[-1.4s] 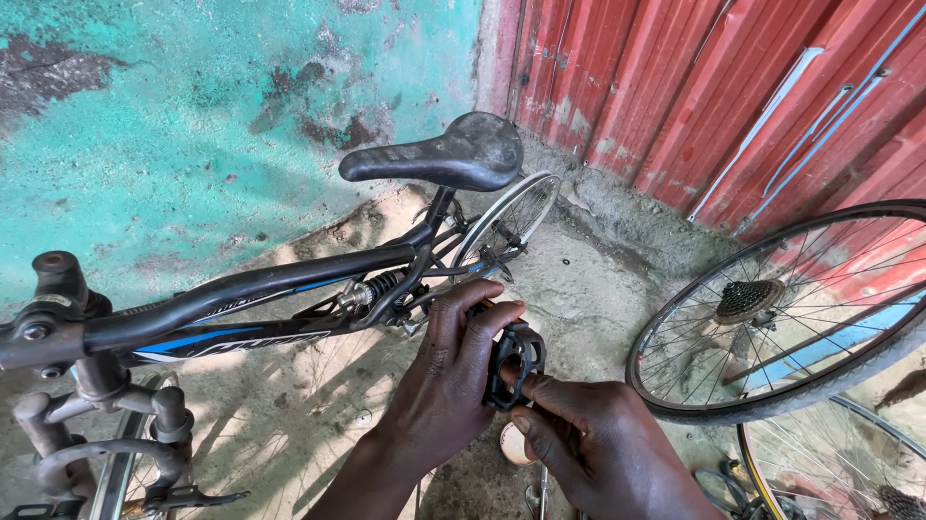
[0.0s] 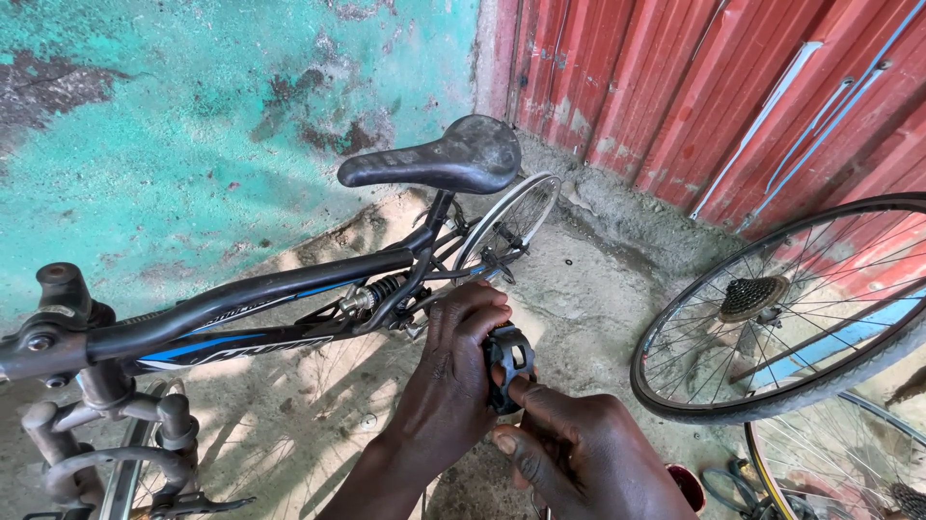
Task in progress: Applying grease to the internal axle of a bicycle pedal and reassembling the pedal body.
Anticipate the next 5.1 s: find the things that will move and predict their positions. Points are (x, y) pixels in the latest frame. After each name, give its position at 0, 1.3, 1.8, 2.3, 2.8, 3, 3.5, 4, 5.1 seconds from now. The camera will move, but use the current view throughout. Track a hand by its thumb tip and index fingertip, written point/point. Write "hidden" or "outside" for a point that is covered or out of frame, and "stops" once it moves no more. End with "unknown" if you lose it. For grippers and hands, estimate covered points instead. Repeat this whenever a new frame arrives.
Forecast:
black bicycle pedal body: (508, 367) (570, 345) (560, 351) (554, 351) (552, 345) (550, 345) (548, 343) stops
left hand: (520, 378)/(506, 315) (622, 380)/(574, 315) (612, 386)/(561, 321) (607, 383)/(555, 319) (596, 384)/(546, 310) (595, 383)/(544, 310) (591, 380)/(543, 307) (593, 381)/(545, 308) (587, 381)/(536, 304)
right hand: (508, 441)/(500, 429) (686, 494)/(683, 465) (669, 516)/(667, 463) (668, 500)/(679, 480) (673, 512)/(675, 466) (665, 505)/(670, 463) (681, 495)/(681, 476) (688, 494)/(690, 469) (684, 460)/(664, 443)

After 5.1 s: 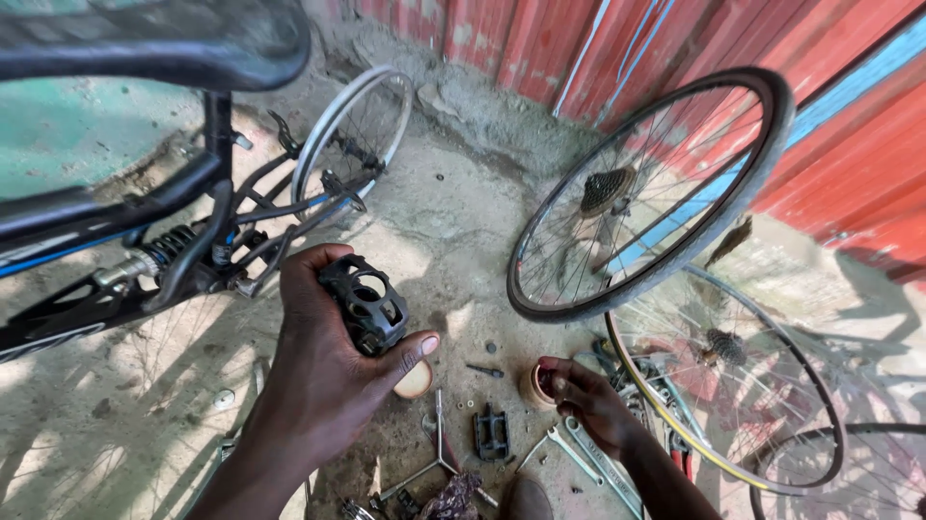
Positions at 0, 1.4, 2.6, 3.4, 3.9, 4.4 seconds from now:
black bicycle pedal body: (365, 303) (261, 305) (260, 345) (263, 352) (231, 326) (209, 329)
left hand: (424, 346)/(350, 257) (299, 340)/(220, 287) (259, 363)/(222, 327) (244, 367)/(226, 330) (233, 336)/(189, 307) (214, 364)/(171, 309)
right hand: (556, 381)/(539, 366) (318, 375)/(306, 304) (281, 434)/(283, 361) (274, 438)/(274, 369) (273, 430)/(282, 339) (280, 448)/(279, 353)

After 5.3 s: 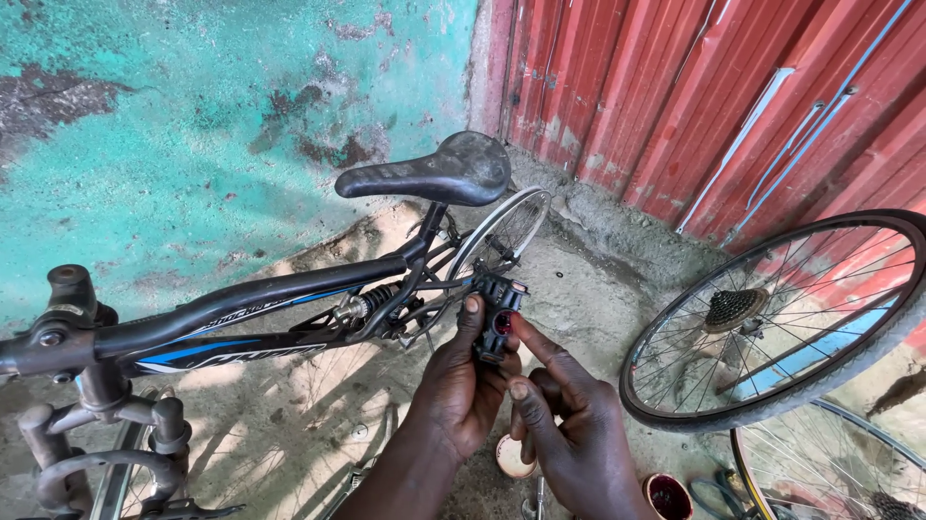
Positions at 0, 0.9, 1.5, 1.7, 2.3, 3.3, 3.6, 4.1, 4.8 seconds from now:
black bicycle pedal body: (495, 315) (492, 320) (492, 321) (488, 319) (475, 358) (503, 351) (485, 352) (484, 349) (470, 308)
round cream lid with ball bearings: (515, 455) (515, 455) (515, 455) (515, 455) (515, 455) (515, 455) (512, 448) (508, 440) (446, 470)
left hand: (466, 303)/(500, 322) (477, 308)/(490, 326) (485, 313)/(487, 321) (483, 312)/(484, 321) (455, 337)/(467, 356) (505, 362)/(492, 364) (493, 359)/(487, 359) (492, 359)/(482, 362) (482, 328)/(482, 340)
right hand: (513, 390)/(516, 319) (527, 388)/(523, 337) (531, 387)/(512, 356) (532, 385)/(526, 353) (490, 437)/(518, 296) (548, 410)/(564, 386) (507, 475)/(531, 423) (499, 472)/(524, 426) (524, 498)/(533, 375)

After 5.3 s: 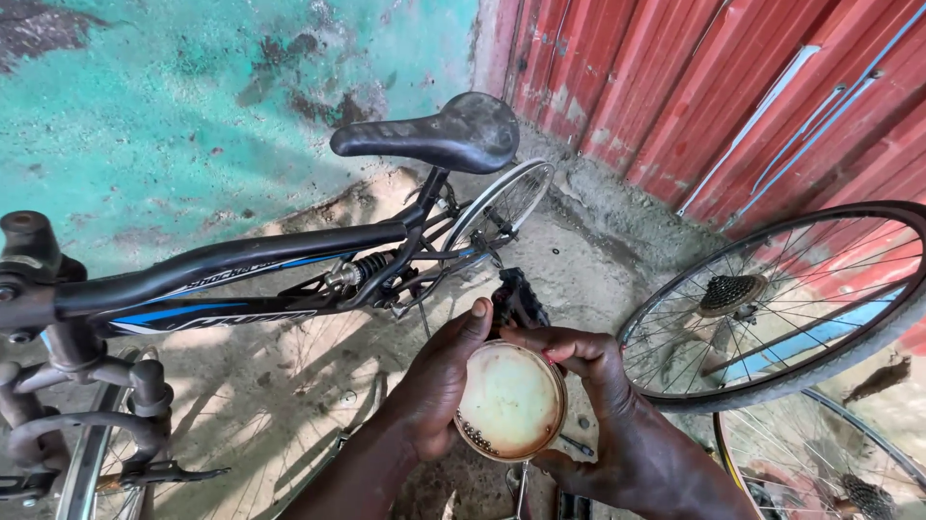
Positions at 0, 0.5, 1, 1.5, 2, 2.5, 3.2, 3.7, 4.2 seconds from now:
black bicycle pedal body: (517, 302) (500, 292) (480, 278) (479, 277) (473, 275) (475, 274) (480, 282) (511, 307) (536, 330)
round cream lid with ball bearings: (508, 400) (479, 394) (464, 378) (473, 370) (465, 379) (461, 382) (467, 388) (496, 405) (535, 417)
left hand: (475, 306)/(515, 333) (464, 308)/(495, 315) (461, 301)/(488, 312) (470, 311)/(493, 308) (466, 307)/(490, 304) (463, 306)/(495, 314) (477, 325)/(500, 320) (516, 356)/(529, 354) (533, 390)/(555, 361)
right hand: (538, 464)/(546, 352) (525, 453)/(546, 340) (484, 454)/(494, 383) (489, 462)/(539, 322) (481, 486)/(490, 416) (458, 487)/(472, 429) (509, 418)/(503, 401) (558, 371)/(558, 357) (570, 358)/(547, 339)

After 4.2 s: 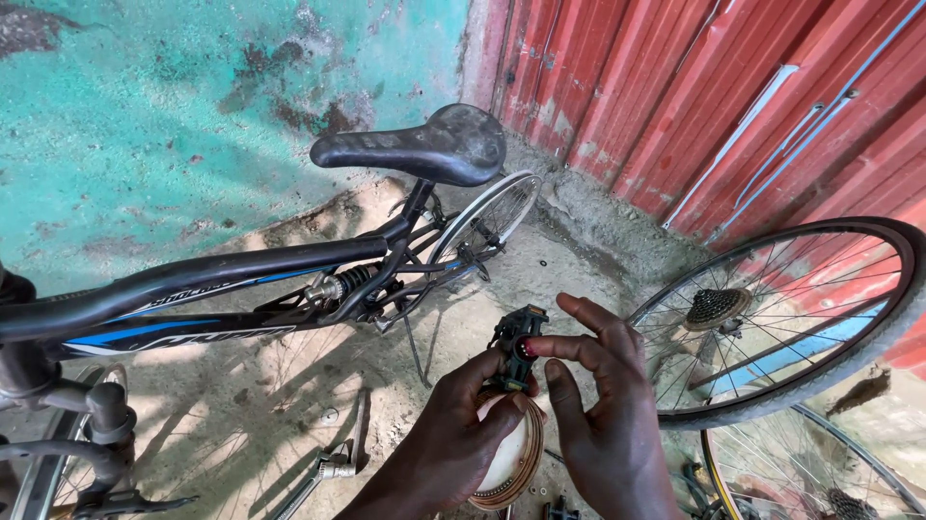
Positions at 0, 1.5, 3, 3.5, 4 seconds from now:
right hand: (551, 377)/(528, 357) (578, 385)/(542, 355) (575, 393)/(533, 362) stops

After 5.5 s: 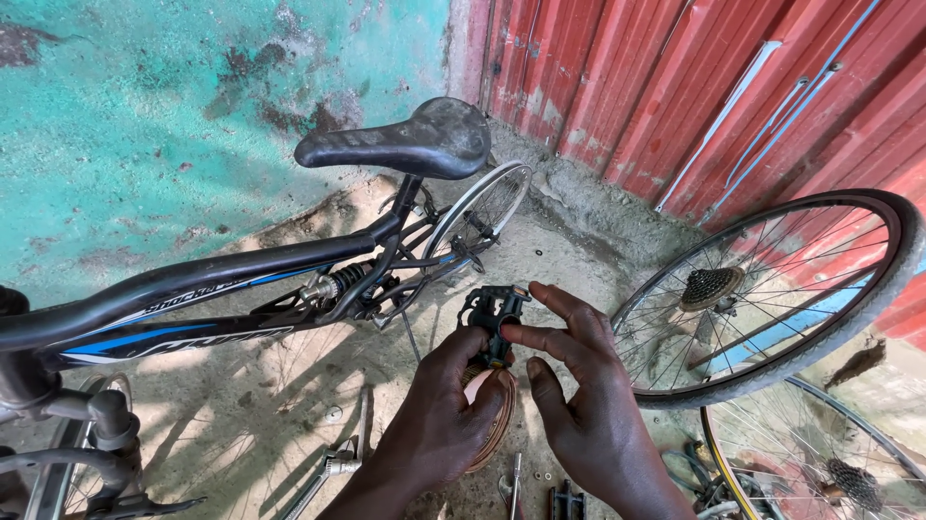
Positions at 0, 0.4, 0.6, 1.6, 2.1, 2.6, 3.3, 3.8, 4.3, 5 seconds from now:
black bicycle pedal body: (493, 322) (460, 285) (453, 279) (443, 277) (494, 316) (511, 342) (496, 320) stops
round cream lid with ball bearings: (491, 416) (465, 390) (462, 386) (457, 384) (484, 420) (487, 438) (502, 420) stops
left hand: (498, 380)/(511, 357) (460, 336)/(477, 331) (455, 334)/(471, 316) (449, 333)/(467, 321) (493, 379)/(510, 357) (509, 397)/(521, 378) (523, 373)/(535, 351) (533, 378)/(539, 348) (534, 387)/(541, 362) (524, 369)/(528, 358)
right hand: (538, 376)/(504, 341) (521, 417)/(485, 399) (474, 460)/(453, 428) (499, 427)/(461, 396) (539, 366)/(525, 347) (555, 359)/(533, 342) (550, 350)/(514, 323) (541, 357)/(511, 330) (518, 382)/(505, 333) (522, 376)/(510, 329)

